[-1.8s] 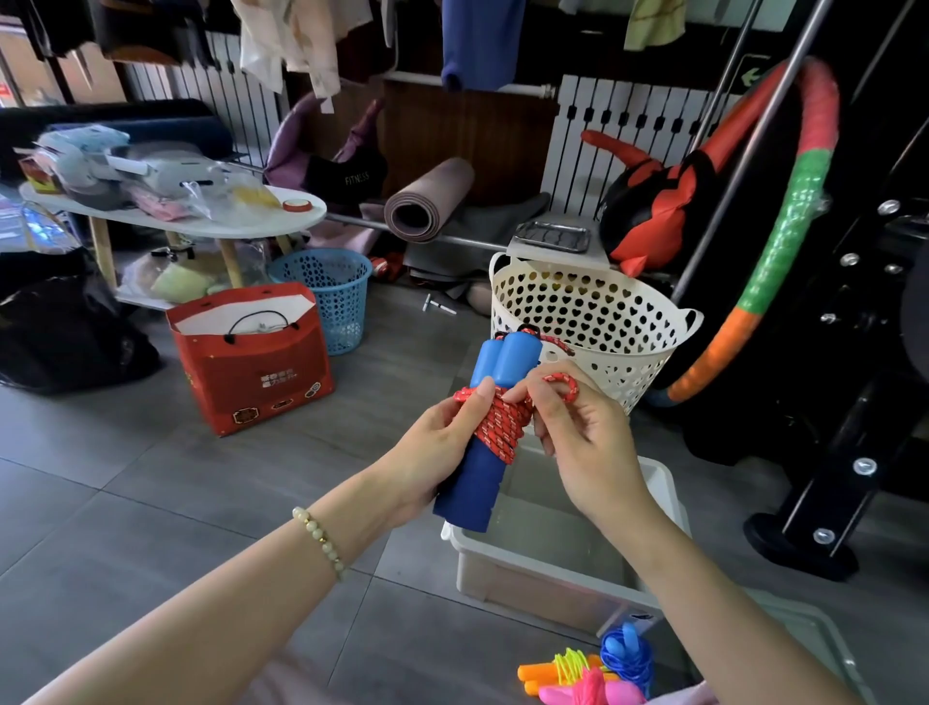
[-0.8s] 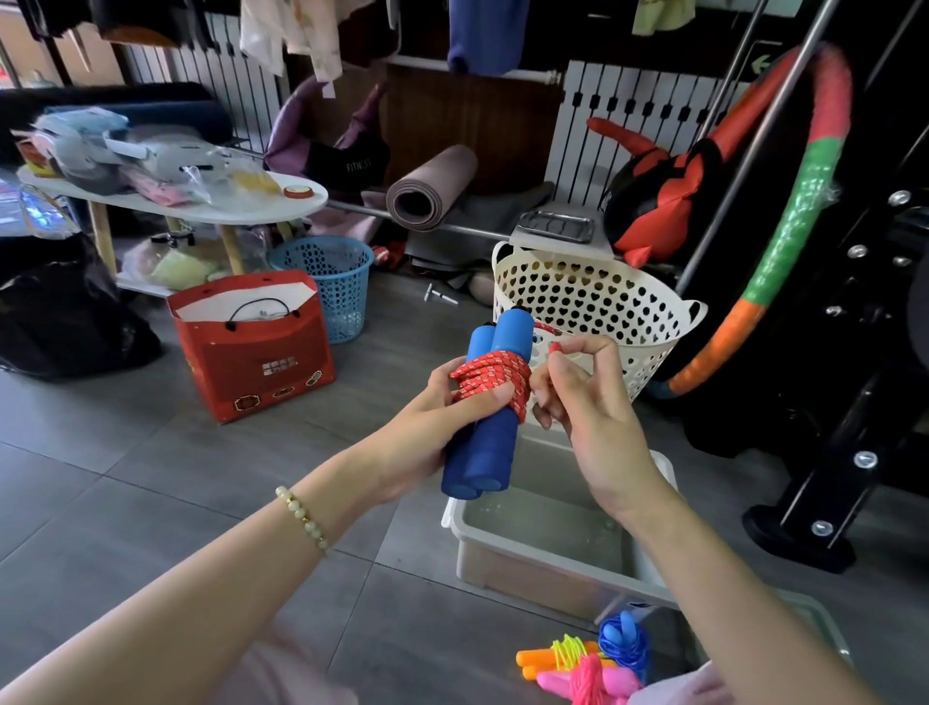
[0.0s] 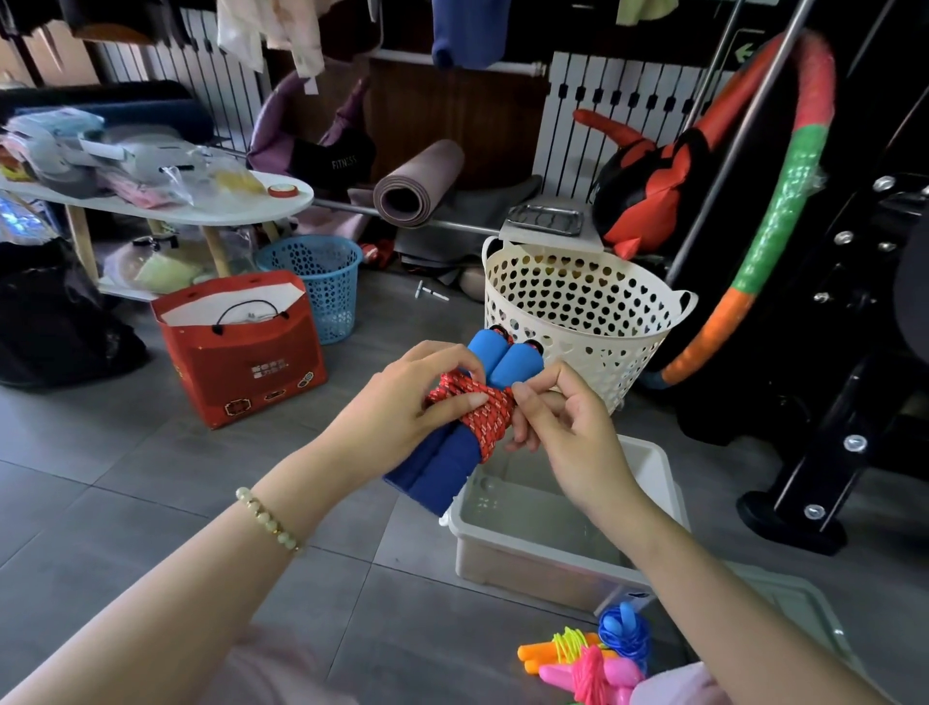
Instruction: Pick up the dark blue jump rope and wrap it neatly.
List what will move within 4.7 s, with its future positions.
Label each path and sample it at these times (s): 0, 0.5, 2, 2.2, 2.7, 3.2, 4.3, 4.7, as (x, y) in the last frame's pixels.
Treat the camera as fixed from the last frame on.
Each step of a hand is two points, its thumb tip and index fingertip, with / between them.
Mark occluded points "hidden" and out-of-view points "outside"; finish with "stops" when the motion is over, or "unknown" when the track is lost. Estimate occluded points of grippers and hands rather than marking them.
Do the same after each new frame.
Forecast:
dark blue jump rope with red cord: (470, 414) (507, 461) (475, 456) (480, 463) (478, 419) (474, 419) (454, 398) (450, 391)
left hand: (493, 396)/(487, 381) (487, 436)/(488, 425) (488, 410)/(491, 417) (491, 413)/(493, 417) (486, 375)/(505, 409) (492, 370)/(503, 409) (463, 354)/(468, 393) (447, 347)/(464, 367)
right hand: (514, 386)/(519, 405) (517, 389)/(520, 407) (494, 414)/(491, 412) (497, 413)/(490, 424) (510, 385)/(501, 386) (511, 381)/(519, 363) (499, 392)/(498, 399) (514, 382)/(509, 390)

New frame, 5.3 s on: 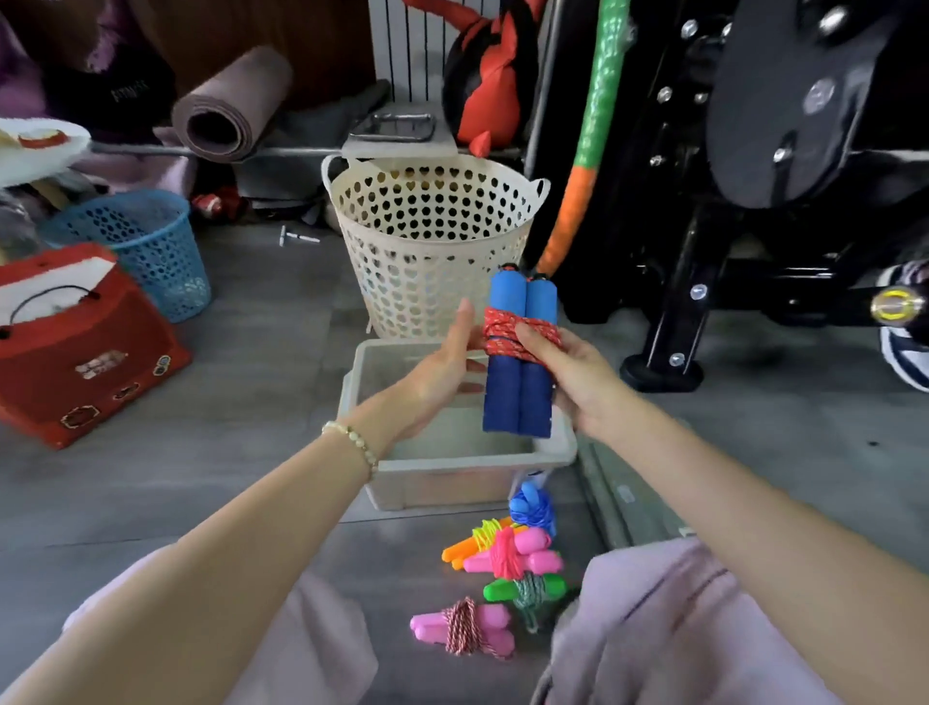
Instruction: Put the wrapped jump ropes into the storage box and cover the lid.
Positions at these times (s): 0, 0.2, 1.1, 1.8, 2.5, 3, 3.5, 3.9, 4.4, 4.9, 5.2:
dark blue jump rope with red cord: (520, 346) (628, 397) (639, 520) (500, 348) (449, 445) (461, 439) stops
pink jump rope with pink cord: (511, 554) (511, 554) (526, 540) (412, 343) (412, 445) (405, 440) stops
light blue jump rope with blue cord: (533, 507) (533, 507) (533, 507) (533, 507) (533, 507) (533, 507) (533, 507) (539, 511) (554, 532) (521, 420) (435, 381)
green jump rope: (525, 592) (525, 592) (525, 592) (525, 592) (525, 592) (525, 592) (525, 592) (524, 581) (580, 561) (571, 430) (507, 384)
left hand: (470, 303)/(512, 332) (535, 433)/(520, 418) (531, 563)/(514, 537) (425, 336)/(418, 344) (424, 429)/(404, 440) (457, 394)/(449, 377) (545, 517)/(524, 515) (535, 498)/(520, 508) (552, 569)/(541, 514) (525, 407)/(531, 416) (452, 373)/(442, 384)
right hand: (512, 331)/(512, 328) (614, 382)/(628, 376) (625, 506)/(639, 506) (486, 336)/(504, 338) (444, 440)/(455, 438) (524, 396)/(532, 381) (552, 550)/(561, 582) (531, 554)/(528, 588) (594, 550)/(593, 552) (579, 408)/(575, 409) (510, 363)/(513, 371)

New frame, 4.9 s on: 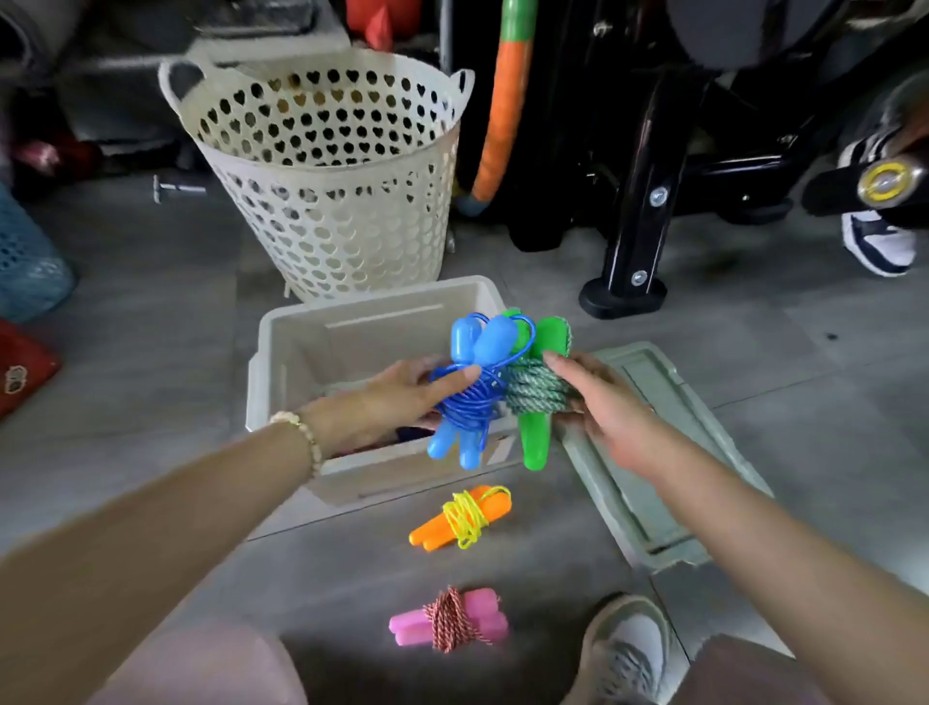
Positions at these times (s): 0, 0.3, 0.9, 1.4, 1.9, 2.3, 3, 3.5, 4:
light blue jump rope with blue cord: (473, 387) (361, 348) (379, 405) stops
green jump rope: (536, 387) (452, 337) (446, 405) (456, 394) stops
orange jump rope with yellow cord: (462, 517) (462, 517) (462, 517) (462, 517) (462, 517) (469, 509) (472, 458) (350, 371) (341, 416)
pink jump rope with striped cord: (449, 619) (449, 619) (449, 619) (449, 619) (460, 622) (525, 560) (594, 462) (458, 366) (444, 406)
left hand: (475, 370)/(485, 378) (381, 336)/(371, 351) (397, 391)/(367, 391) (403, 454)/(393, 436) (443, 607)/(447, 607) (466, 518)/(458, 492) (503, 471)/(466, 435) (371, 353)/(332, 361) (369, 364)/(329, 353)
right hand: (542, 359)/(539, 362) (451, 312)/(456, 321) (433, 383)/(453, 377) (509, 414)/(508, 409) (471, 611)/(473, 621) (515, 539)/(539, 526) (576, 447)/(603, 414) (435, 347)/(467, 323) (437, 371)/(456, 354)

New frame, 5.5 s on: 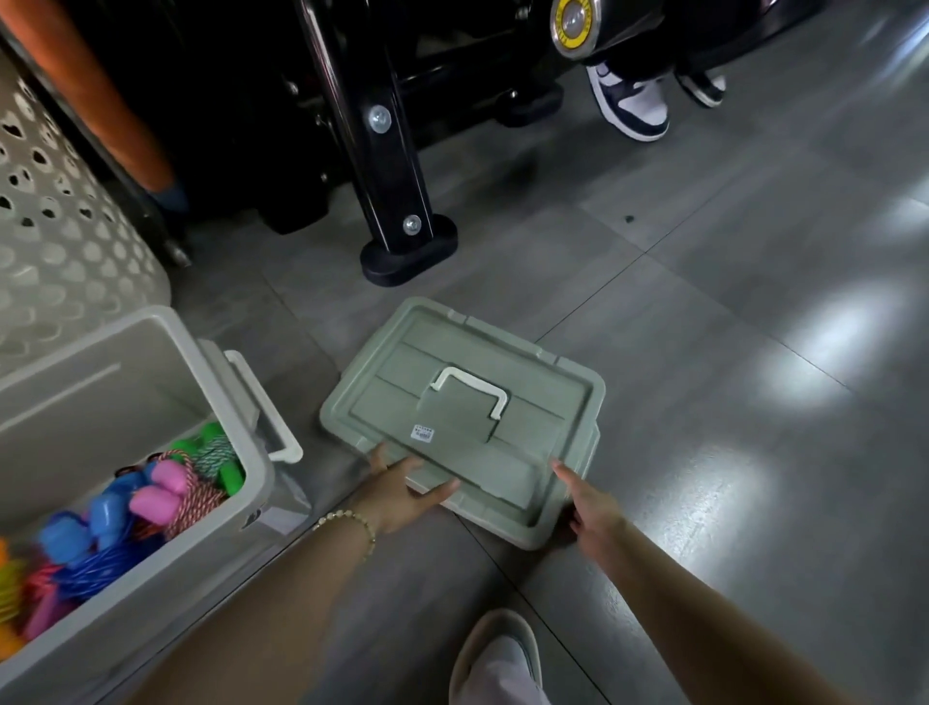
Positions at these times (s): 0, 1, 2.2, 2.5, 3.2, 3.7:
green box lid with white handle: (463, 419) (302, 336) (86, 483) (83, 487) (35, 500) (2, 472)
left hand: (456, 483)/(427, 462) outside outside outside outside outside
right hand: (548, 459)/(560, 485) (525, 348)/(505, 355) (148, 389)/(261, 390) (174, 393)/(241, 375) outside outside

